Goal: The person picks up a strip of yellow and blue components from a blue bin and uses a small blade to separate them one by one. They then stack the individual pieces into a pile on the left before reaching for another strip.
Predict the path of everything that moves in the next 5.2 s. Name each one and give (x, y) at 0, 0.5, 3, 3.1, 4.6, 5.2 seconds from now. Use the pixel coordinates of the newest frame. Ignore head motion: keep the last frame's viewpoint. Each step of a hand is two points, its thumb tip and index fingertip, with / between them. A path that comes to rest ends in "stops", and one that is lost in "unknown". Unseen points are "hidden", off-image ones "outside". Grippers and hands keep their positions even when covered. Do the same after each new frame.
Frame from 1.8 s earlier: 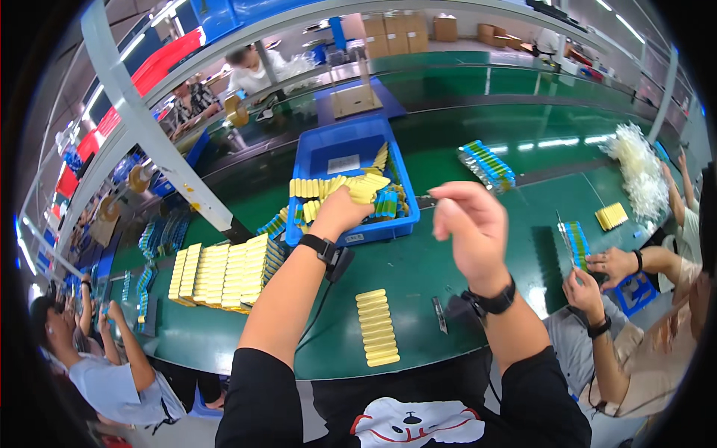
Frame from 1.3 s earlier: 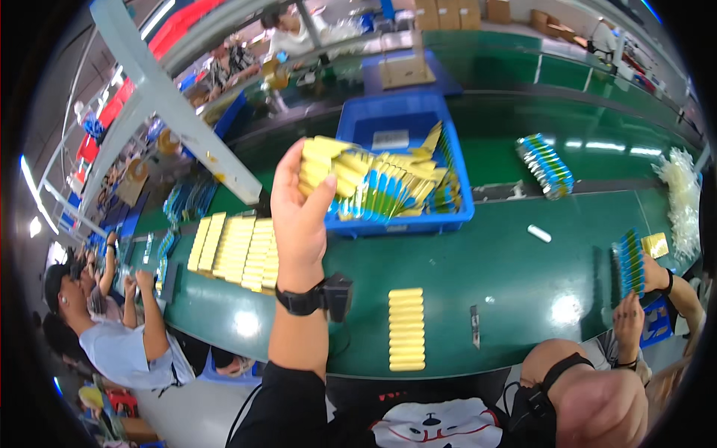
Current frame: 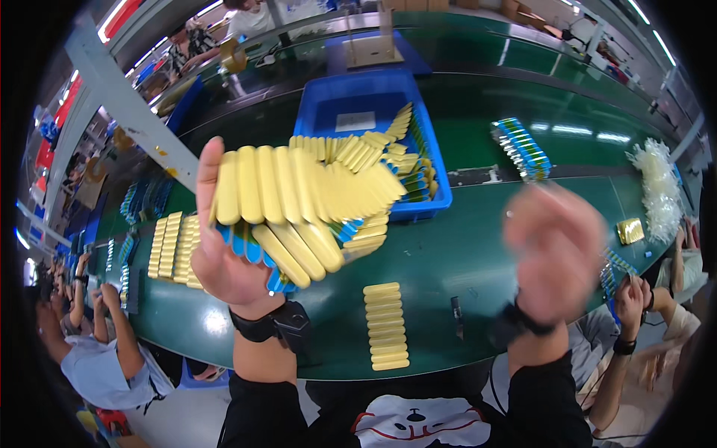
long strip of yellow and blue components: (308, 202) (313, 188) (361, 162) (359, 163) (274, 198) (247, 192)
left hand: (197, 242)/(220, 142) (194, 183)/(177, 160) (225, 150)/(230, 136) (217, 155)/(223, 139) (112, 247)/(123, 207) (128, 224)/(130, 198)
right hand: (532, 245)/(538, 196) (430, 193)/(437, 159) outside outside (417, 160)/(405, 149) (431, 98)/(431, 74)

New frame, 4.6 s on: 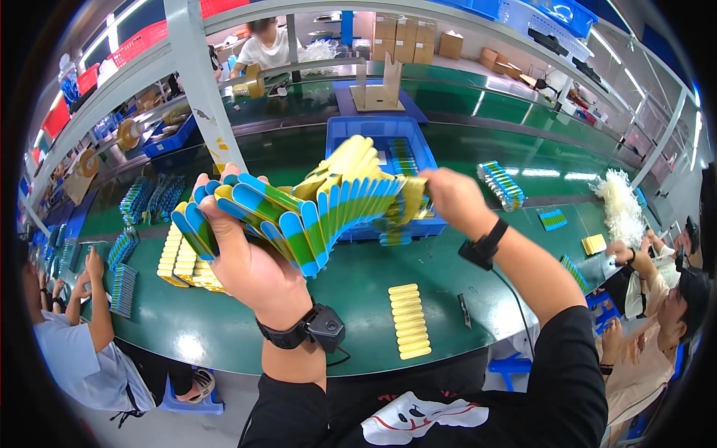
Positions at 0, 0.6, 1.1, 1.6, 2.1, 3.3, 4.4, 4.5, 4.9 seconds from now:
long strip of yellow and blue components: (319, 207) (303, 197) (390, 174) (354, 190) (357, 164) (433, 77) (487, 232) (474, 230) (442, 267)
left hand: (198, 205)/(206, 175) (217, 190)/(213, 170) (411, 198)/(403, 165) (461, 254)/(468, 226) (465, 303)/(463, 270) (430, 220)/(412, 187) (355, 191)/(352, 161) (346, 190)/(341, 160) (345, 179)/(342, 155)
right hand: (431, 187)/(422, 178) (440, 142)/(439, 124) (394, 177)/(405, 136) (353, 156)/(353, 124) (304, 224)/(300, 202) (551, 51)/(544, 22) (646, 338)/(655, 313) (633, 355)/(640, 336) (640, 376)/(636, 375)

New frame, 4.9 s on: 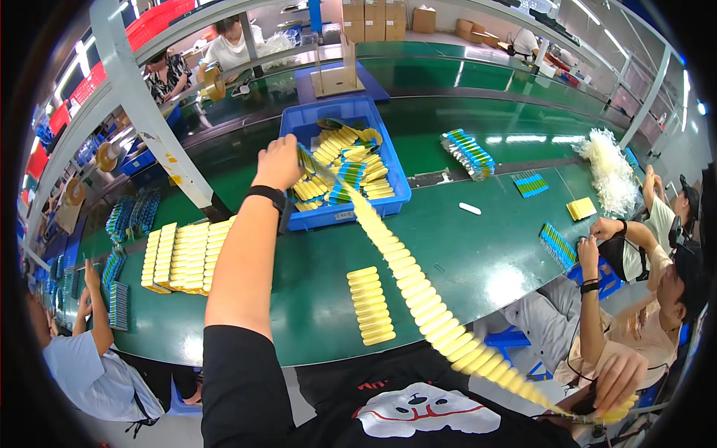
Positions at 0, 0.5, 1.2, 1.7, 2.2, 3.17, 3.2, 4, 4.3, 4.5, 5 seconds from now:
long strip of yellow and blue components: (392, 249) (407, 258) (395, 245) (351, 178) (354, 194) (355, 200) (355, 201) (348, 210) (345, 222) (348, 224) (350, 232)
left hand: (299, 168)/(292, 145) (310, 180)/(300, 143) (395, 291)/(404, 260) (292, 117)/(282, 103) (349, 321)/(377, 309) (350, 322)/(343, 307) (352, 326)/(345, 307) (343, 270)/(329, 243) (355, 274)/(354, 239) (353, 285)/(357, 250) (356, 287)/(358, 247)
right hand: (632, 366)/(627, 365) (661, 310)/(657, 308) (596, 50)/(582, 26) (410, 182)/(401, 165) (392, 235)/(381, 224) (391, 248)/(383, 238) (390, 249)/(383, 240) (387, 281)/(373, 270) (387, 319)/(373, 313) (386, 327)/(374, 320) (389, 335)/(376, 329)

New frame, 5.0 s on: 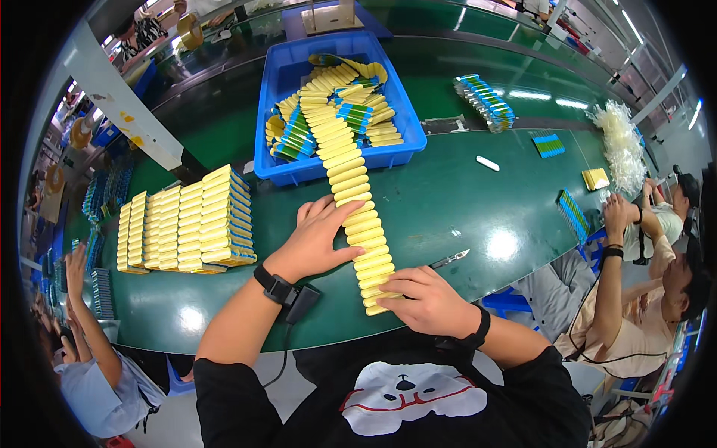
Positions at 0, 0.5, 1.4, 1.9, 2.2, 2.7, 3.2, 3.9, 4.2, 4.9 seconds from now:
small blade with black grip: (449, 260) (449, 260) (381, 183) (388, 212) (363, 223) (369, 220) (384, 210) (366, 222) (373, 220) (377, 214)
left hand: (358, 252)/(361, 204) (358, 250)/(363, 205) (355, 251)/(351, 193) (356, 255)/(345, 185) stops
right hand: (396, 309)/(383, 303) (420, 304)/(414, 292) (383, 185)/(375, 189) (383, 223)/(372, 223) (371, 237)/(360, 232) (381, 232)/(374, 228) (387, 221)/(380, 211) (366, 238)/(356, 227) (373, 234)/(365, 223) (377, 228)/(371, 220)

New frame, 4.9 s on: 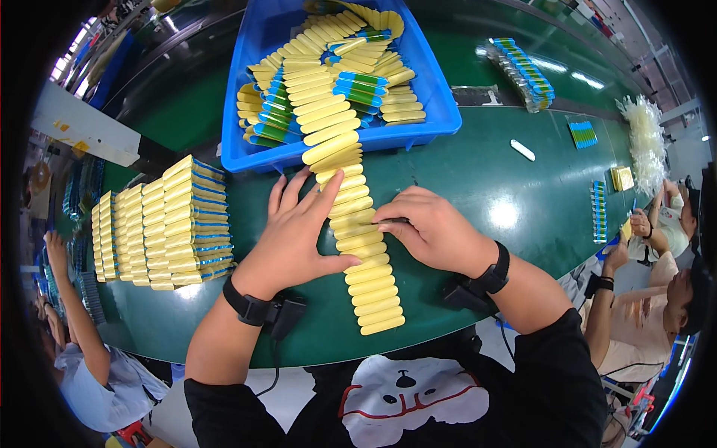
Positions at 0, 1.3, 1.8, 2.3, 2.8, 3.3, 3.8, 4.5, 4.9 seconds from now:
long strip of yellow and blue components: (339, 168) (337, 166) (331, 182) (347, 174) (347, 167) (345, 164) (332, 137) (324, 179) (345, 176)
small blade with black grip: (388, 222) (399, 265) (401, 346) (387, 321) (386, 232) (391, 219) (401, 202) (409, 306) (397, 314)
left hand: (351, 263)/(342, 171) (371, 321)/(376, 231) (349, 267)/(339, 190) (353, 255)/(356, 185) (363, 258)/(357, 185) (363, 259)/(356, 185) (360, 258)/(347, 179) (360, 291)/(340, 204) (353, 253)/(351, 178)
right hand: (385, 230)/(378, 220) (397, 268)/(391, 266) (401, 357)/(400, 357) (382, 329)/(386, 334) (375, 242)/(364, 231) (388, 226)/(379, 217) (397, 209)/(393, 202) (406, 312)/(399, 313) (395, 328)/(395, 330)

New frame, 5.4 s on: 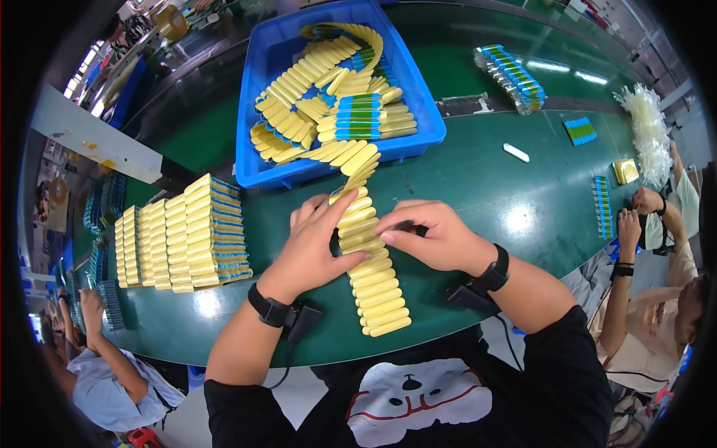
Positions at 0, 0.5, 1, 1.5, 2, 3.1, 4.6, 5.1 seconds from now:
long strip of yellow and blue components: (356, 174) (355, 174) (334, 172) (326, 203) (344, 195) (339, 179) (339, 189) (339, 181)
small blade with black grip: (398, 228) (374, 238) (403, 219) (402, 304) (400, 327) (385, 236) (409, 330) (402, 261)
left hand: (362, 260)/(356, 193) (364, 257)/(355, 189) (359, 266)/(351, 197) (345, 272)/(324, 205) (352, 268)/(342, 200) (357, 258)/(344, 188) (357, 266)/(344, 195) (354, 255)/(343, 189)
right hand: (386, 252)/(377, 250) (370, 244)/(361, 236) (394, 225)/(388, 221) (400, 317)/(392, 317) (398, 336)/(402, 339) (376, 245)/(365, 234) (413, 345)/(409, 344) (394, 282)/(387, 283)

